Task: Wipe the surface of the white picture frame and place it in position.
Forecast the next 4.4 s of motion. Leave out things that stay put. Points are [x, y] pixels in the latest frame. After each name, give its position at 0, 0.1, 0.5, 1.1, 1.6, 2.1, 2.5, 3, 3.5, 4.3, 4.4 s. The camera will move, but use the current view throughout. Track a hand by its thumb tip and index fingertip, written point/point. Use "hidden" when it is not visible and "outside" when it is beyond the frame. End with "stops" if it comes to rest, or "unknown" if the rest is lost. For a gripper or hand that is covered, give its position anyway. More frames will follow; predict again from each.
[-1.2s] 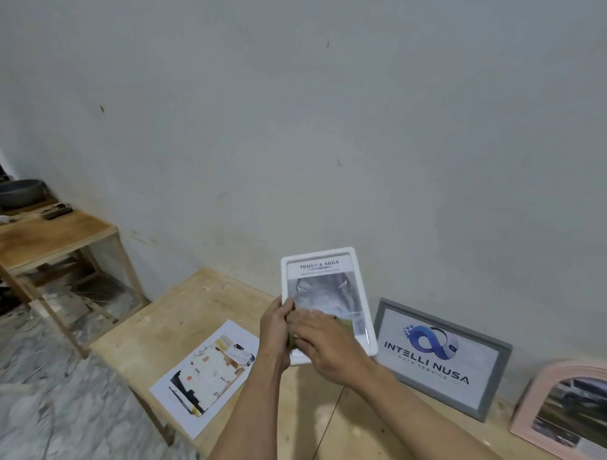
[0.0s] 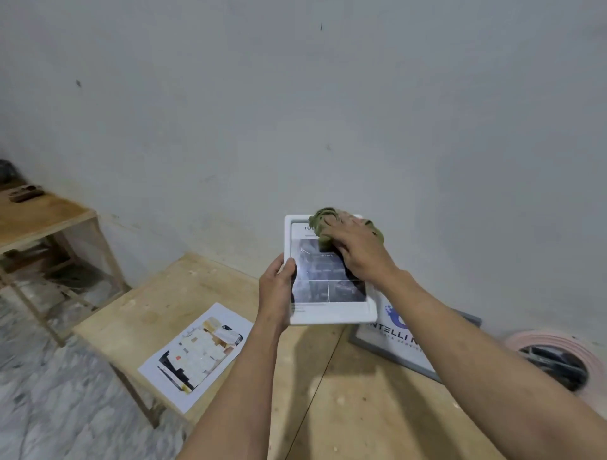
white picture frame: [329, 270] [316, 267] [309, 285] [297, 286] [287, 272] [265, 267] [257, 259] [252, 271] [254, 270] [262, 273] [262, 274]
green cloth: [340, 228] [330, 248] [302, 330] [278, 329] [314, 244] [249, 333] [262, 244] [255, 237] [254, 292] [250, 276] [246, 286]
left hand: [294, 264]/[303, 260] [283, 263]/[289, 255] [278, 278]/[281, 269] [265, 285]/[271, 280] [265, 268]/[265, 253] [243, 266]/[243, 254] [237, 253]/[239, 243] [231, 262]/[234, 255] [235, 265]/[240, 257] [245, 266]/[249, 261] [242, 269]/[248, 266]
right hand: [336, 238]/[322, 236] [335, 264]/[322, 267] [315, 322]/[299, 321] [283, 332]/[271, 337] [324, 265]/[307, 252] [247, 301]/[235, 301] [249, 252]/[236, 248] [256, 228]/[245, 225] [254, 256]/[248, 253] [245, 263]/[245, 269] [242, 273]/[242, 278]

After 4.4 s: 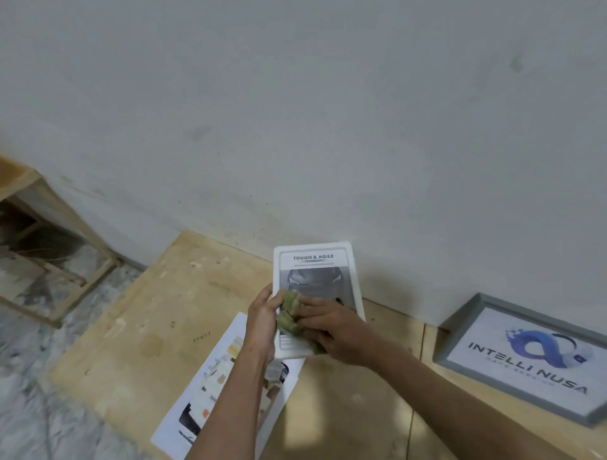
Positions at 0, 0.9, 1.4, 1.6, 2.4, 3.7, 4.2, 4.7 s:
white picture frame: [318, 298] [304, 327] [326, 327] [354, 343] outside outside outside outside
green cloth: [294, 318] [384, 328] [388, 338] [404, 351] [404, 351] hidden hidden hidden
left hand: [286, 293]/[292, 283] [278, 319]/[279, 310] [297, 322]/[294, 306] [321, 338]/[323, 319] outside outside outside outside
right hand: [298, 324]/[294, 320] [389, 348]/[378, 323] [377, 318]/[372, 326] [395, 349]/[390, 348] outside outside outside outside

